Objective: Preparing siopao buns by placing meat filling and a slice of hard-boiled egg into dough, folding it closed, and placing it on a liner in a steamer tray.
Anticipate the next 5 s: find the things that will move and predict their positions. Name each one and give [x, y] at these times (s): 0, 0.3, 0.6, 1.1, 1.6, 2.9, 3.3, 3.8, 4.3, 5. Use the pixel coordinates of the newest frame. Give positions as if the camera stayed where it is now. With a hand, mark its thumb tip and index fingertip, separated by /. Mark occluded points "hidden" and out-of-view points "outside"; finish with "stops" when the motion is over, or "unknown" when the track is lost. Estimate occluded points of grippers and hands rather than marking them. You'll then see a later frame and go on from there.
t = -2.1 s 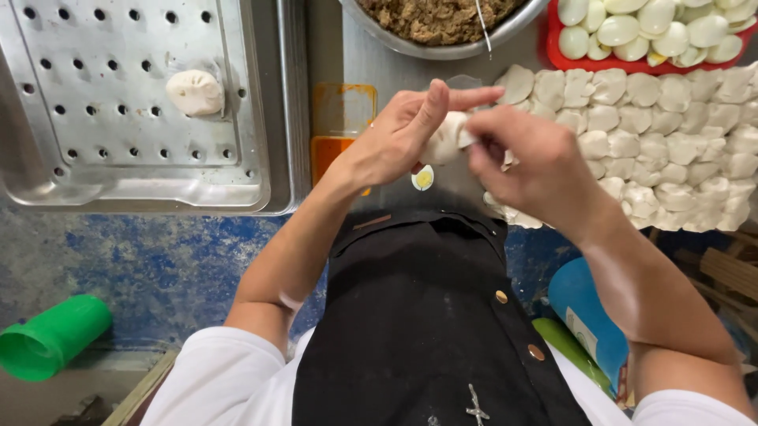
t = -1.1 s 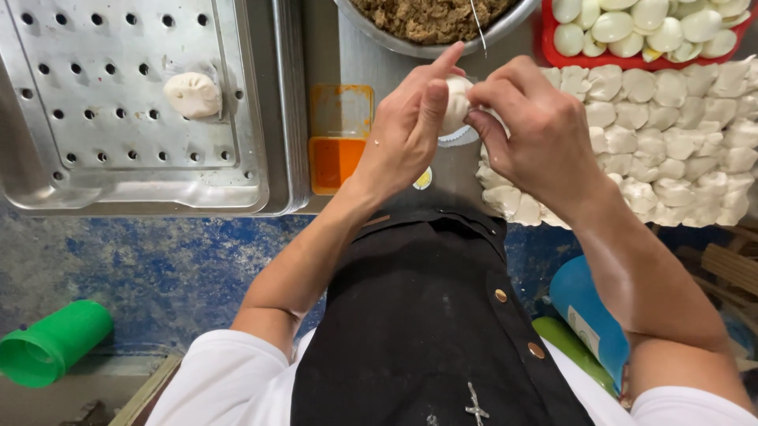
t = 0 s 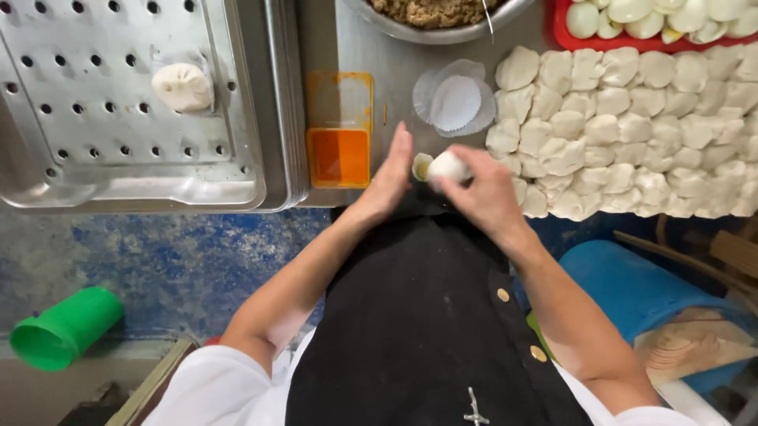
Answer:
white dough bun: [448, 169] [445, 105] [441, 123] [455, 172] stops
white dough bun: hidden hidden hidden [577, 145] [476, 172] [391, 102] [374, 54] [379, 4] outside outside
metal spoon: [488, 17] [488, 17] [488, 17] [488, 17] [488, 17] outside outside outside outside outside
white paper liner: [456, 102] [456, 102] [430, 130] [448, 187] stops
stack of white paper liners: [455, 103] [455, 103] [452, 99] [434, 93] stops
left hand: [404, 137]/[401, 123] [404, 117]/[416, 114] [405, 89]/[433, 87] [402, 85]/[408, 76] [443, 65]/[527, 47] [383, 81]/[404, 83] [375, 57]/[378, 33] outside outside outside
right hand: [440, 180]/[451, 147] [444, 127]/[440, 101] [438, 136]/[444, 109] [549, 149]/[568, 125] [453, 138]/[470, 118] [492, 21]/outside outside outside outside outside

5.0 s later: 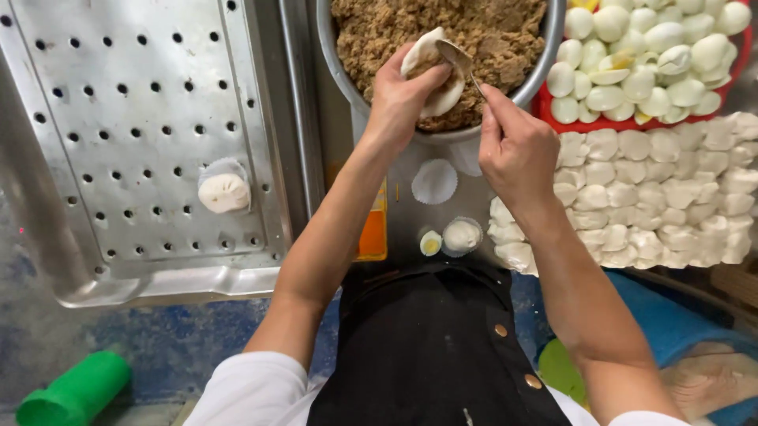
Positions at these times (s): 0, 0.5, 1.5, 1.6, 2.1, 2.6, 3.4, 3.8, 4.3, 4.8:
white dough bun: [434, 73] [433, 95] [393, 199] [398, 211] [414, 221] [432, 225] [428, 242] [436, 249] [440, 229] [448, 227]
metal spoon: [470, 73] [494, 97] hidden hidden hidden hidden hidden hidden hidden hidden
hard-boiled egg slice: [431, 243] [431, 243] [429, 222] [433, 214] [408, 213] [424, 228] hidden hidden hidden hidden
left hand: [444, 69]/[442, 49] [430, 90]/[433, 69] [397, 198]/[399, 177] [405, 210]/[406, 192] [409, 216]/[419, 195] [422, 235]/[431, 194] [425, 237]/[445, 225] [436, 250]/[462, 222] [433, 250]/[430, 182] [430, 236]/[442, 202]
right hand: [489, 110]/[486, 87] [500, 112]/[505, 87] [429, 225]/[433, 213] [433, 219]/[439, 210] [426, 244]/[429, 226] [459, 240]/[469, 232] [446, 248]/[452, 242] [452, 255]/[458, 251] [453, 245]/[463, 233] [445, 239]/[462, 231]

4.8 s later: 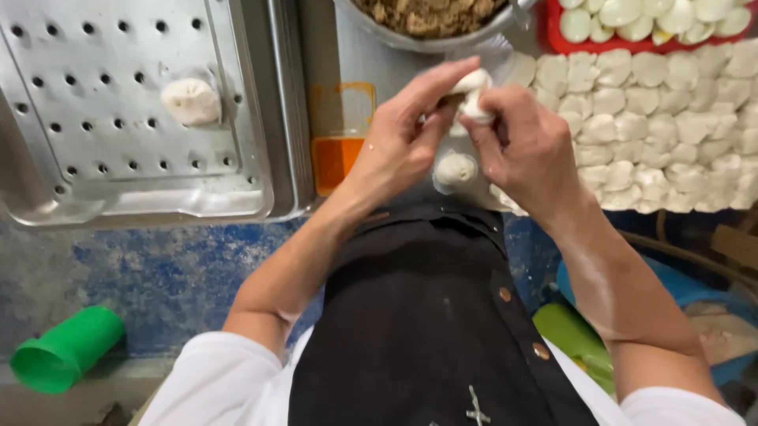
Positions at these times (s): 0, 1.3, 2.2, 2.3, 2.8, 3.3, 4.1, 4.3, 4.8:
white dough bun: [471, 97] [444, 117] [443, 115] [443, 114] [433, 121] [425, 124] [445, 135] [426, 92] [450, 100]
white paper liner: hidden hidden hidden hidden hidden hidden [424, 89] [424, 89] [440, 111]
left hand: [449, 113]/[467, 61] [398, 126]/[447, 85] [400, 95]/[458, 74] [403, 95]/[459, 79] [401, 84]/[456, 88] [404, 78]/[438, 90] [387, 119]/[406, 122] [384, 103]/[389, 105] [378, 66]/[387, 57]
right hand: [466, 114]/[486, 101] [463, 127]/[472, 101] [467, 129]/[473, 112] [458, 123]/[466, 110] [438, 123]/[448, 102] [432, 141]/[433, 125] [430, 150]/[444, 118] [424, 109]/[429, 80] [456, 105]/[452, 82]

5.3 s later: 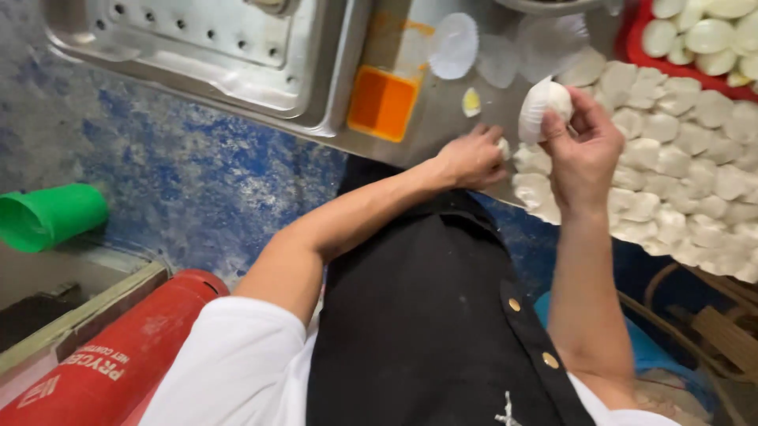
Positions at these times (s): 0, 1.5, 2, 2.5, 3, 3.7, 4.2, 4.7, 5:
white dough bun: [500, 149] [184, 9] stops
white dough bun: [550, 108] [296, 55] [254, 47] stops
white dough bun: [583, 67] [583, 67] [583, 67] [634, 79] [646, 106] [656, 122] [568, 113] [528, 0] outside
metal spoon: [633, 1] [633, 1] [633, 1] [633, 1] [633, 1] [633, 1] outside outside outside
white paper liner: [533, 114] hidden [263, 29] stops
large translucent paper liner: [551, 45] [551, 45] [551, 45] [580, 52] hidden hidden [565, 68] stops
left hand: [502, 178]/[491, 170] [292, 258]/[326, 212] outside/[507, 423] [569, 95]/[570, 80] outside/[738, 20] outside/[721, 17] [570, 104]/[574, 98] [524, 5]/outside outside
right hand: [548, 113]/[560, 90] [261, 80]/[245, 18] [589, 114]/[603, 100] [629, 80]/[659, 73] [644, 45]/[746, 13] [711, 113]/outside outside outside outside

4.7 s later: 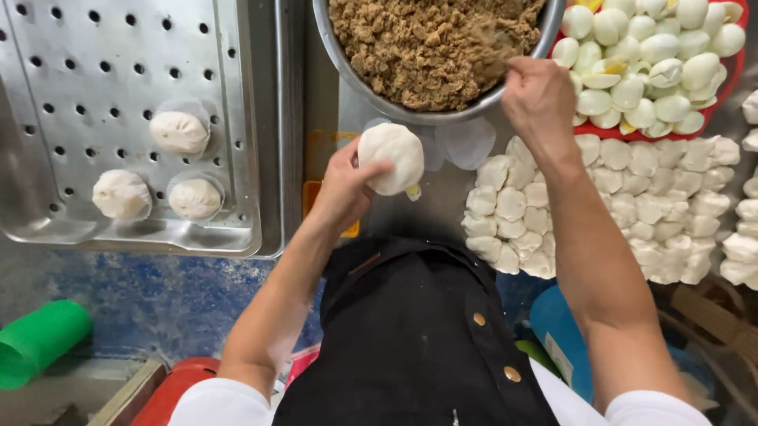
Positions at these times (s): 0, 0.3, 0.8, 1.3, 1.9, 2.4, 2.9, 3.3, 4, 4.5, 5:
white dough bun: [391, 157] [402, 127] [458, 39] [413, 68] [452, 52] [431, 81] [423, 108] [380, 172] [400, 195] [419, 200] [446, 236]
metal spoon: [500, 52] [484, 56] [494, 44] [491, 44] [514, 23] [498, 80] [507, 118] [507, 158] stops
hard-boiled egg slice: [413, 192] [413, 192] [413, 192] [413, 192] [413, 192] [413, 192] [413, 192] [411, 201] [397, 186] [414, 197] [420, 220]
left hand: [389, 162]/[393, 138] [389, 108]/[407, 108] [433, 14]/[458, 5] [416, 48]/[414, 34] [449, 35]/[452, 20] [443, 77]/[433, 46] [426, 105]/[417, 80] [358, 159]/[370, 139] [395, 188]/[405, 161] [421, 219]/[417, 166] [445, 239]/[455, 214]
right hand: [519, 67]/[509, 63] [495, 63]/[486, 57] [506, 79]/[506, 44] [507, 57]/[495, 47] [523, 81]/[526, 49] [513, 109]/[510, 87] [504, 119]/[505, 96] [407, 209]/[417, 198] [418, 220]/[414, 212] [452, 211]/[462, 200] [473, 237]/[483, 219]

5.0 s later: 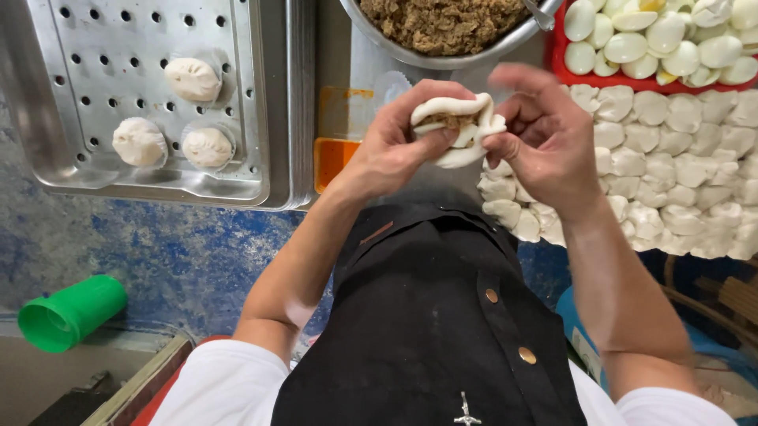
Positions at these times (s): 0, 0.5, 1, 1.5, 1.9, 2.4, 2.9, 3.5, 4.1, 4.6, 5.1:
white dough bun: [457, 128] [456, 127] [465, 127] [456, 104] [450, 114] [448, 121] [449, 128] [449, 104] [450, 87] [451, 101] [454, 121]
left hand: [456, 131]/[466, 100] [458, 123]/[478, 100] [461, 135]/[486, 96] [450, 109]/[456, 71] [424, 125]/[441, 81] [402, 133]/[451, 85] [411, 112]/[480, 75] [410, 66]/[474, 65] [409, 59]/[465, 52] [438, 78]/[440, 36] [435, 56]/[483, 92]
right hand: [485, 125]/[497, 104] [469, 127]/[479, 109] [464, 141]/[471, 120] [462, 120]/[481, 81] [463, 115]/[475, 100] [471, 122]/[484, 102] [473, 143]/[476, 122] [469, 104]/[480, 84] [475, 92]/[488, 69] [476, 104]/[477, 90] [460, 151]/[461, 89]

